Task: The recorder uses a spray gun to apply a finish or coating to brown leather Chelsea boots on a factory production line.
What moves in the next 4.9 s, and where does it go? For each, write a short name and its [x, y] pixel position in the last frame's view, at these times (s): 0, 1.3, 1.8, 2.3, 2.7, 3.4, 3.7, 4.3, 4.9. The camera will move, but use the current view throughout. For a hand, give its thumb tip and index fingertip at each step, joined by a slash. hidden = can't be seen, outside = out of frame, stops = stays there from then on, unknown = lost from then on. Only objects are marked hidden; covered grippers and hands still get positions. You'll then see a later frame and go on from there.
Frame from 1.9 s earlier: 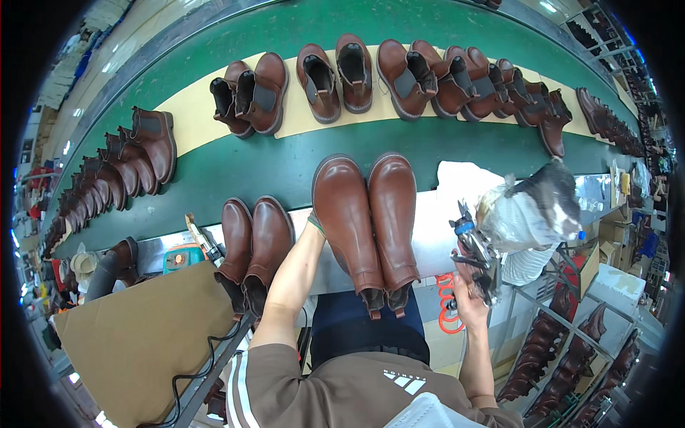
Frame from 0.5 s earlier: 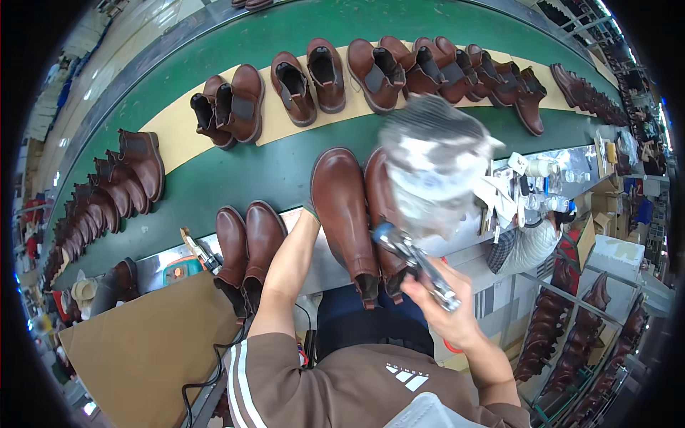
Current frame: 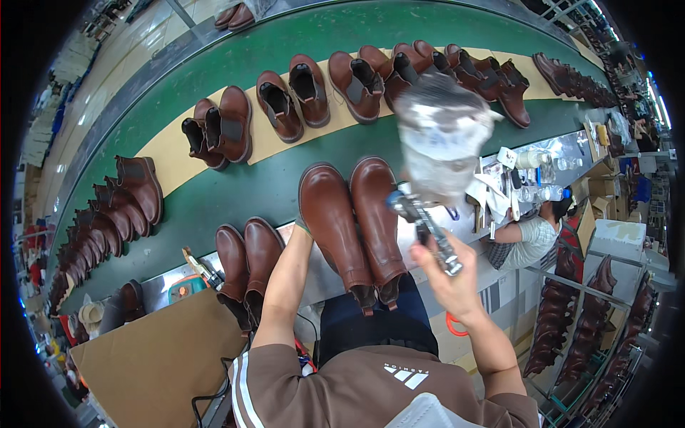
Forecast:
spray gun with plastic-wrapped cup: [430, 193] [459, 186] [424, 178] [424, 168] [398, 192] [440, 183] [423, 182] [458, 187] [458, 187]
brown leather Chelsea boot: [334, 228] [330, 226] [329, 226] [331, 234] [344, 241] [350, 247] [337, 240] [331, 238] [346, 259]
brown leather Chelsea boot: [378, 223] [375, 220] [373, 220] [372, 225] [379, 231] [388, 235] [382, 234] [383, 234] [380, 228]
left hand: [327, 183]/[335, 176] [321, 185]/[328, 177] [320, 187]/[326, 178] [320, 201]/[325, 190] [335, 213]/[334, 199] [328, 217]/[339, 206] [300, 207]/[296, 199] [326, 262]/[325, 254] [337, 282]/[364, 242]
right hand: [418, 260]/[426, 234] [429, 239]/[435, 229] [418, 238]/[429, 254] [415, 222]/[420, 230] [401, 248]/[402, 235] [428, 219]/[434, 227] [419, 210]/[424, 212] [423, 240]/[429, 223] [413, 234]/[399, 223]

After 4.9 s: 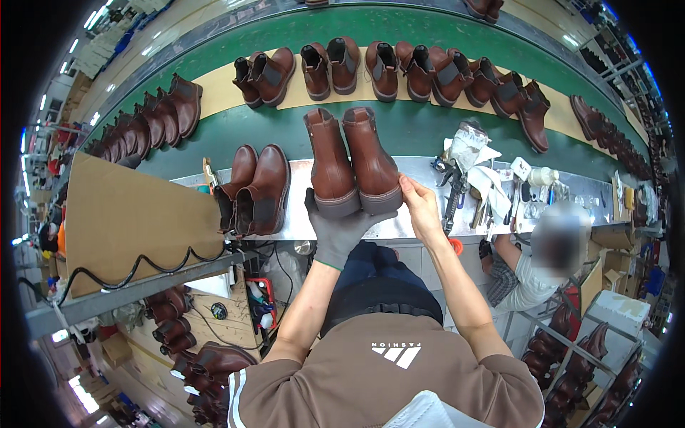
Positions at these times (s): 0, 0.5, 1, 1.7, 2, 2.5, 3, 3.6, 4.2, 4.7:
spray gun with plastic-wrapped cup: [460, 166] [459, 164] [463, 149] [463, 149] [463, 149] [464, 157] [440, 115] [408, 99] stops
brown leather Chelsea boot: [331, 166] [327, 157] [331, 195] [387, 186] hidden hidden hidden hidden hidden hidden
brown leather Chelsea boot: [372, 163] [370, 152] [369, 199] [332, 182] hidden hidden hidden hidden hidden hidden
left hand: [316, 184]/[352, 158] [317, 174]/[356, 151] [352, 205]/[345, 167] unknown
right hand: [403, 181]/[394, 175] [442, 195]/[447, 195] [418, 187]/[415, 164] [350, 119]/[369, 111] [470, 177]/[484, 170] [443, 185]/[443, 186] [401, 206]/[405, 182] [379, 191]/[390, 170] [376, 195]/[391, 169] [394, 201]/[401, 173]

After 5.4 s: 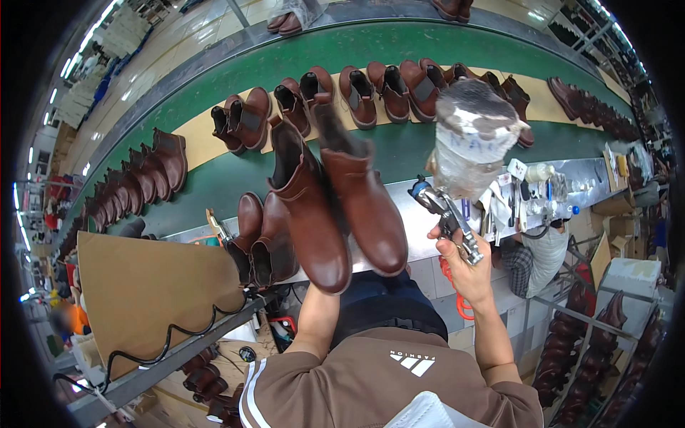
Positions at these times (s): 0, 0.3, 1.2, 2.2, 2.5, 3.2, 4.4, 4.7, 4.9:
spray gun with plastic-wrapped cup: [458, 184] [400, 200] [403, 205] [369, 199] [341, 202] [395, 203] [410, 239] [465, 230] [453, 201]
right hand: [431, 245]/[436, 222] [408, 264]/[416, 234] [401, 261]/[413, 227] [385, 257]/[396, 225] [364, 261]/[368, 234] [400, 258]/[404, 227] [407, 293]/[414, 268] [446, 267]/[450, 265] [442, 227]/[446, 231]

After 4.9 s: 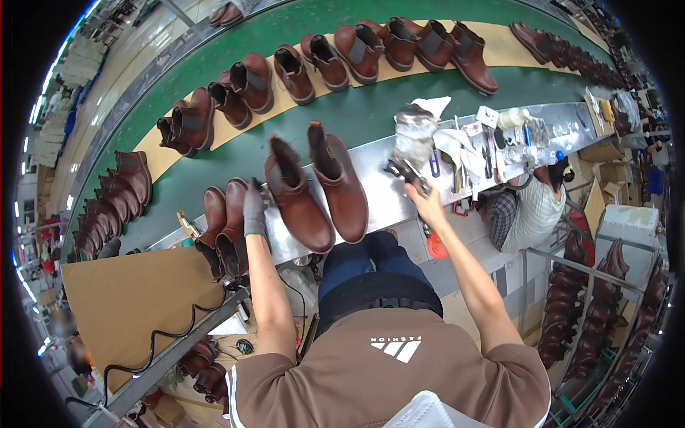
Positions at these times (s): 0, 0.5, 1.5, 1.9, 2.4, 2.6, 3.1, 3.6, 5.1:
spray gun with plastic-wrapped cup: [411, 158] [401, 157] [420, 164] [436, 178] [428, 182] [390, 158] [403, 155] stops
brown leather Chelsea boot: [340, 187] [340, 187] [103, 175] [141, 173] [135, 174] stops
brown leather Chelsea boot: [298, 201] [297, 208] [122, 141] [155, 155] [150, 159] stops
brown leather Chelsea boot: [175, 132] [175, 132] [175, 132] [175, 132] [156, 133] [144, 154] [288, 198] [324, 190] [288, 198]
brown leather Chelsea boot: [198, 120] [198, 120] [198, 120] [198, 120] [176, 125] [178, 134] [342, 194] [345, 155] [352, 185]
left hand: [252, 180]/[259, 182] [300, 153]/[293, 165] [97, 148]/[92, 151] [136, 151]/[130, 154] [159, 141]/[159, 141] [172, 173]/[169, 175] [251, 188]/[261, 194] [246, 192]/[275, 186] [284, 175]/[278, 165]
right hand: [406, 188]/[413, 192] [414, 213]/[419, 199] [417, 215]/[428, 198] [422, 225]/[436, 210] [419, 222]/[437, 200] [375, 188]/[376, 170] [354, 166]/[348, 165] [362, 163]/[337, 185] [328, 166]/[343, 138]

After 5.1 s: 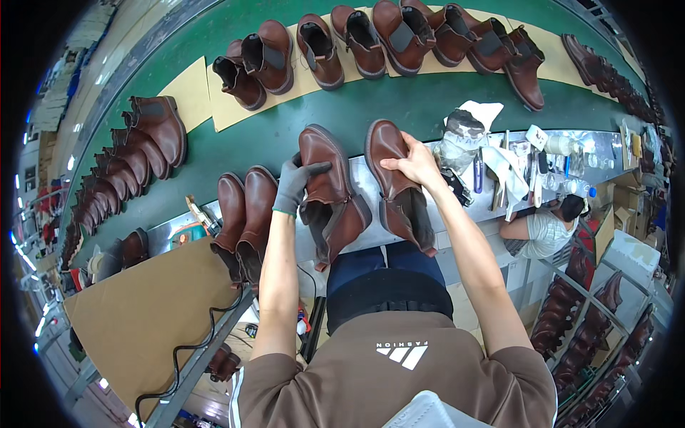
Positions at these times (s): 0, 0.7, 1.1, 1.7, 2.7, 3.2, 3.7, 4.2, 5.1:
spray gun with plastic-wrapped cup: [456, 160] [456, 160] [452, 164] [409, 151] [439, 175] [416, 144] [459, 141] [486, 158] [455, 129]
brown leather Chelsea boot: [331, 193] [349, 196] [354, 185] [364, 187] [375, 191] [370, 185] [366, 188] [363, 187] [359, 185]
brown leather Chelsea boot: [398, 184] [397, 189] [395, 173] [395, 163] [413, 173] [408, 203] [408, 178] [404, 178] [398, 177]
left hand: [329, 166]/[320, 152] [354, 142]/[371, 140] [336, 146]/[349, 142] [356, 159]/[364, 146] [366, 152]/[377, 145] [357, 145]/[368, 138] [365, 140]/[377, 134] [358, 143]/[367, 138] [352, 144]/[359, 139]
right hand: [381, 165]/[398, 133] [396, 191]/[432, 147] [445, 201]/[450, 198] [410, 224]/[418, 195] [421, 240]/[427, 217] [407, 216]/[416, 195] [436, 193]/[446, 202] [461, 205]/[470, 191] [450, 184]/[456, 178]

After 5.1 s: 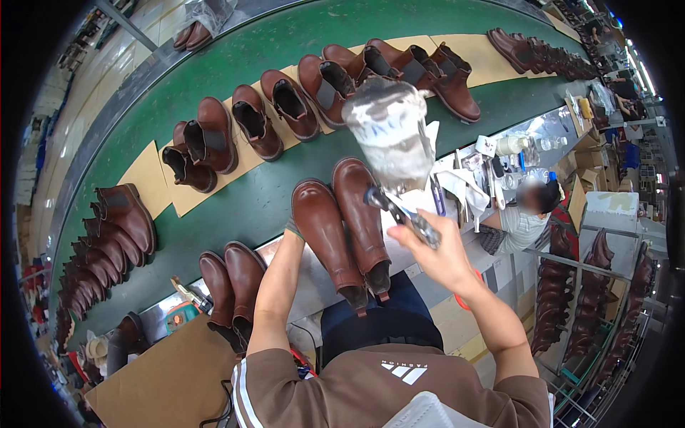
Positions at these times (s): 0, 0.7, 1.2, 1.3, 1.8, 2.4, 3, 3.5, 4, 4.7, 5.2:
spray gun with plastic-wrapped cup: [398, 180] [401, 176] [407, 184] [405, 186] [405, 192] [407, 190] [426, 281] [430, 283] [452, 279] [478, 249] [492, 235]
brown leather Chelsea boot: [362, 221] [361, 221] [354, 219] [355, 219] [359, 217] [349, 211] [349, 219] [352, 223] [354, 212] [367, 199] [366, 205]
left hand: [311, 201]/[317, 195] [316, 209]/[321, 201] [263, 186]/[284, 172] [237, 187]/[258, 168] [324, 264]/[324, 256] [315, 271]/[341, 234] [318, 262]/[335, 228] [317, 269]/[341, 235] [323, 268]/[341, 231] [324, 261]/[356, 215] [328, 261]/[356, 219]
right hand: [404, 236]/[410, 225] [400, 224]/[414, 235] [401, 213]/[403, 219] [402, 215]/[406, 214] [381, 230]/[378, 214] [397, 215]/[404, 214] [431, 312]/[428, 283] [425, 319]/[426, 285] [443, 311]/[442, 282] [456, 295]/[465, 263] [462, 285]/[470, 250]

